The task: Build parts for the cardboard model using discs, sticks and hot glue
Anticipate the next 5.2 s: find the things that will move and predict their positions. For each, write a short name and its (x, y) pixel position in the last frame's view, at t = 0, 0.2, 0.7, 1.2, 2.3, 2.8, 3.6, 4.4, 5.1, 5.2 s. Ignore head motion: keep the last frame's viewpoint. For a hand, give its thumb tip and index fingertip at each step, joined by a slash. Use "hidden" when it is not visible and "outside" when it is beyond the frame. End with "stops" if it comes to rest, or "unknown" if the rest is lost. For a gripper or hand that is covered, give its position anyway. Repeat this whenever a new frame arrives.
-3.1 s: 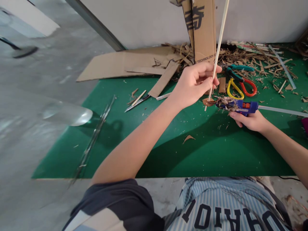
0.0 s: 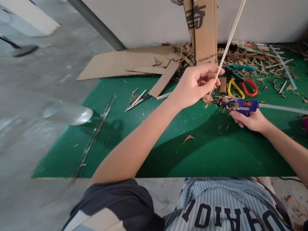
wooden stick with cardboard disc: (226, 51) (226, 52) (226, 51) (226, 51) (230, 54) (229, 51) (228, 48) (221, 46) stops
blue hot glue gun: (241, 105) (241, 106) (240, 106) (240, 106) (240, 106) (245, 101) (248, 92) (245, 99) stops
left hand: (218, 80)/(223, 75) (218, 81)/(223, 76) (218, 80)/(222, 76) (218, 81)/(222, 76) (220, 83)/(224, 78) (220, 82)/(223, 77) (220, 81)/(217, 79) stops
right hand: (227, 113)/(235, 118) (227, 113)/(234, 118) (227, 113)/(234, 118) (227, 113)/(233, 118) (226, 112)/(232, 117) (231, 106)/(234, 111) (252, 99)/(254, 87) (234, 107)/(238, 110) (233, 109)/(235, 109) (232, 109)/(236, 110)

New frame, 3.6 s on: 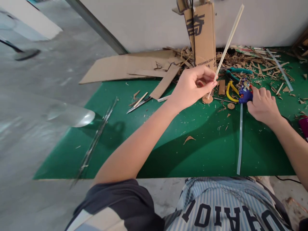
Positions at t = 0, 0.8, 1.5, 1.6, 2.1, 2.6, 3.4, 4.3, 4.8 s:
wooden stick with cardboard disc: (225, 53) (218, 52) (218, 51) (218, 51) (220, 52) (220, 52) (220, 53) (217, 55) (208, 51)
blue hot glue gun: (245, 94) (242, 100) (241, 101) (240, 101) (240, 102) (240, 103) (240, 104) (239, 105) (251, 90)
left hand: (218, 84)/(215, 81) (216, 84)/(217, 82) (216, 81)/(216, 79) (217, 82)/(216, 80) (219, 83)/(215, 82) (219, 84)/(214, 83) (219, 84)/(212, 84) (215, 85)/(211, 84) (212, 76)/(204, 77)
right hand: (249, 101)/(252, 89) (232, 108)/(236, 111) (231, 110)/(234, 110) (230, 110)/(234, 111) (229, 111)/(232, 112) (229, 112)/(231, 113) (228, 112)/(234, 116) (229, 112)/(231, 113) (252, 98)/(256, 86)

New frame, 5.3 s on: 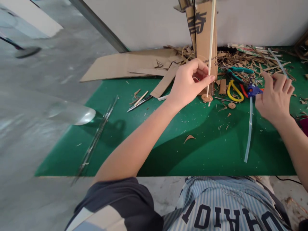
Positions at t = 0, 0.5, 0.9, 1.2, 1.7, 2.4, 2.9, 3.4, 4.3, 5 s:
wooden stick with cardboard disc: (211, 50) (213, 53) (216, 57) (216, 58) (209, 92) (205, 89) (210, 92) (210, 90) (218, 93) (220, 102)
blue hot glue gun: (254, 90) (270, 96) stops
small cardboard disc: (232, 105) (232, 105) (231, 106) (237, 99) (243, 79) (235, 68) (236, 68) (234, 73) (235, 81) (229, 90)
left hand: (216, 76)/(207, 77) (214, 80)/(210, 80) (216, 82)/(211, 82) (215, 83)/(212, 82) (203, 97)/(202, 99) (202, 95)/(201, 98) (210, 95)/(210, 102) (209, 92)/(208, 101) (217, 98)/(223, 88) (227, 99)/(219, 102)
right hand: (257, 96)/(259, 78) (234, 105)/(231, 107) (234, 108)/(227, 106) (236, 102)/(234, 97) (239, 85)/(240, 80) (231, 76)/(228, 63) (233, 81)/(232, 65) (234, 84)/(233, 68) (234, 79)/(230, 72) (231, 82)/(224, 87)

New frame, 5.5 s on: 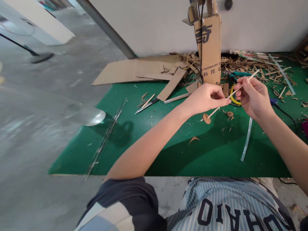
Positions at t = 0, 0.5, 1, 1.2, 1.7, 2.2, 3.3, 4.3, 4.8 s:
wooden stick with cardboard disc: (231, 96) (227, 99) (232, 94) (235, 92) (240, 87) (244, 82) (241, 88) (240, 89) (241, 91)
small cardboard disc: (239, 87) (238, 88) (222, 101) (223, 102) (220, 95) (218, 91) (223, 100) (220, 103) (223, 105)
left hand: (231, 103)/(221, 105) (228, 104)/(222, 106) (227, 105)/(220, 107) (226, 103)/(221, 108) (222, 111)/(231, 90) (221, 98)/(221, 89) (227, 112)/(227, 102) (224, 114)/(223, 106) (220, 111)/(227, 107)
right hand: (243, 78)/(236, 83) (242, 78)/(236, 83) (251, 71)/(245, 78) (252, 69)/(247, 76) (260, 67)/(257, 73) (265, 66)/(260, 72) (260, 69)/(256, 74) (260, 65)/(256, 76) (260, 68)/(256, 76)

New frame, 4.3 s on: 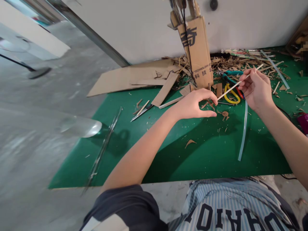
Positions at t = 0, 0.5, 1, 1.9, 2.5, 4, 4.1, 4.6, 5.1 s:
small cardboard disc: (212, 104) (215, 106) (217, 108) (217, 109) (218, 110) (216, 111) stops
left hand: (217, 115)/(216, 107) (213, 112)/(220, 107) (212, 110)/(222, 108) (213, 111)/(222, 111) (213, 112)/(221, 112) (213, 111)/(216, 117) (212, 112)/(216, 116) (214, 110)/(216, 114) (215, 110)/(216, 112)
right hand: (250, 63)/(247, 73) (251, 65)/(247, 74) (251, 64)/(245, 75) (247, 66)/(244, 76) (246, 66)/(244, 76) (247, 65)/(244, 76) (247, 65)/(244, 77) (247, 66)/(243, 77) (248, 67)/(242, 78)

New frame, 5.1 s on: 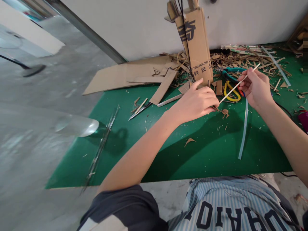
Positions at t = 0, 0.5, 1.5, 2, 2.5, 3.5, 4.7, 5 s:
wooden stick with cardboard disc: (233, 89) (232, 90) (220, 99) (206, 97) (207, 93) stops
small cardboard disc: (215, 108) (215, 108) (214, 74) (199, 73) (201, 74) (206, 76) stops
left hand: (215, 108)/(215, 110) (214, 108)/(215, 111) (203, 80)/(206, 78) (202, 82)/(200, 69) (197, 77)/(200, 68) (199, 78)/(202, 73) stops
right hand: (249, 63)/(243, 75) (248, 63)/(242, 76) (220, 112)/(213, 113) (215, 123)/(209, 125) (220, 119)/(207, 122) (209, 76)/(204, 77) (208, 76)/(200, 77) (209, 75)/(202, 76)

